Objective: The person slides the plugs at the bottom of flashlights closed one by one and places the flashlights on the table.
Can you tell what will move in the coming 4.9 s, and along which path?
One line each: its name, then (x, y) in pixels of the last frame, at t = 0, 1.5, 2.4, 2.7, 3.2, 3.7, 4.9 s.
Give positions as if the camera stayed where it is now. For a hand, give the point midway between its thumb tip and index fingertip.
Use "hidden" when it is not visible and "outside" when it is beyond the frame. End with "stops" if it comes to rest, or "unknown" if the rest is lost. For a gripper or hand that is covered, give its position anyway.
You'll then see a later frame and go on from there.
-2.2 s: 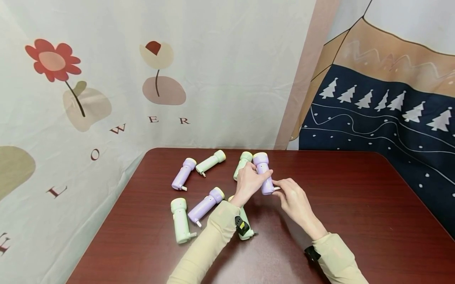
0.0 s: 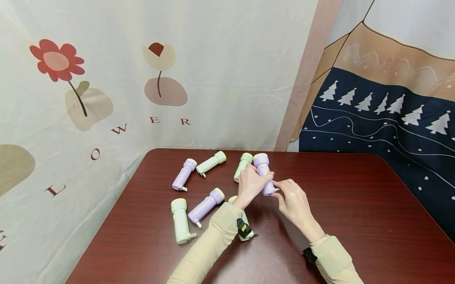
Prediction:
purple flashlight: (265, 174) (266, 174) (266, 176) (267, 176) (273, 175) (300, 187) (318, 201)
left hand: (259, 174) (259, 173) (260, 175) (260, 175) (268, 173) (293, 183) (307, 192)
right hand: (267, 188) (267, 188) (267, 190) (267, 190) (275, 190) (324, 181) (323, 188)

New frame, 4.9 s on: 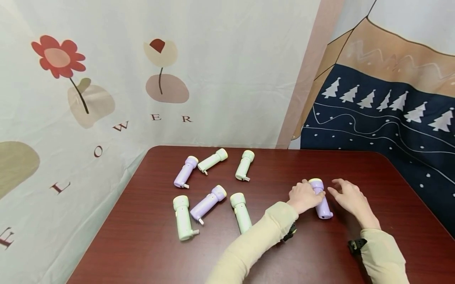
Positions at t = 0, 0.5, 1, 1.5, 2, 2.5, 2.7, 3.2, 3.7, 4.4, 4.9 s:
pale green flashlight: (242, 214) (242, 214) (242, 214) (242, 214) (243, 214) (240, 210) (240, 207) (242, 195) (246, 191) (248, 185) (250, 183)
left hand: (309, 190) (285, 196) (248, 205) (235, 206) (235, 211) (232, 206) (233, 201) (235, 193) (239, 189) (240, 183) (243, 181)
right hand: (325, 185) (317, 193) (314, 195) (314, 196) (314, 197) (313, 197) (313, 197) (313, 196) (313, 199) (313, 194) (309, 194)

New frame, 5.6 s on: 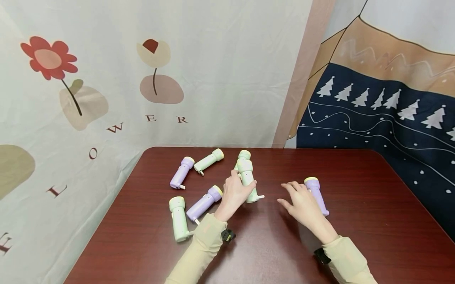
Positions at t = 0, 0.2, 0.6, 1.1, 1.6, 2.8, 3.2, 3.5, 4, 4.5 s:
right hand: (274, 193) (267, 195) (259, 197) stops

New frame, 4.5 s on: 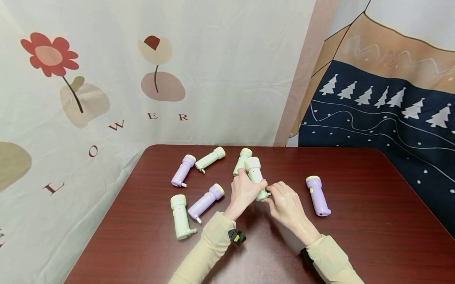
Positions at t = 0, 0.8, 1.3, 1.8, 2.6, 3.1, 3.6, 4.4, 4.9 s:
pale green flashlight: (257, 179) (257, 179) (257, 179) (258, 179) (262, 182) (269, 189) (291, 196) (302, 196) (302, 197)
left hand: (250, 178) (250, 178) (250, 179) (251, 179) (255, 180) (263, 188) (285, 192) (294, 190) (294, 190)
right hand: (259, 195) (259, 196) (258, 196) (258, 196) (261, 198) (302, 188) (311, 194) (312, 197) (310, 194)

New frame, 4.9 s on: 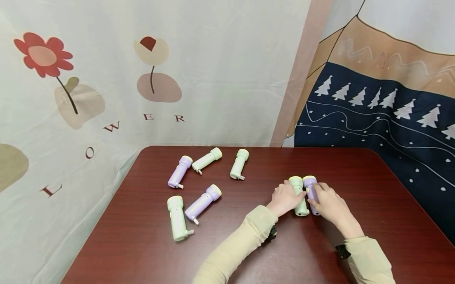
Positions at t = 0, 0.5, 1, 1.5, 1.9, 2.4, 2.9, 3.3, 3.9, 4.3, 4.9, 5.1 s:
purple flashlight: (203, 202) (203, 202) (203, 202) (203, 202) (204, 202) (204, 202) (204, 202) (209, 199) (220, 195) (228, 190) (237, 186) (240, 186)
left hand: (291, 190) (275, 188) (237, 189) (205, 197) (201, 204) (198, 205) (199, 205) (203, 202) (215, 197) (224, 190) (233, 185) (236, 184)
right hand: (306, 193) (293, 193) stops

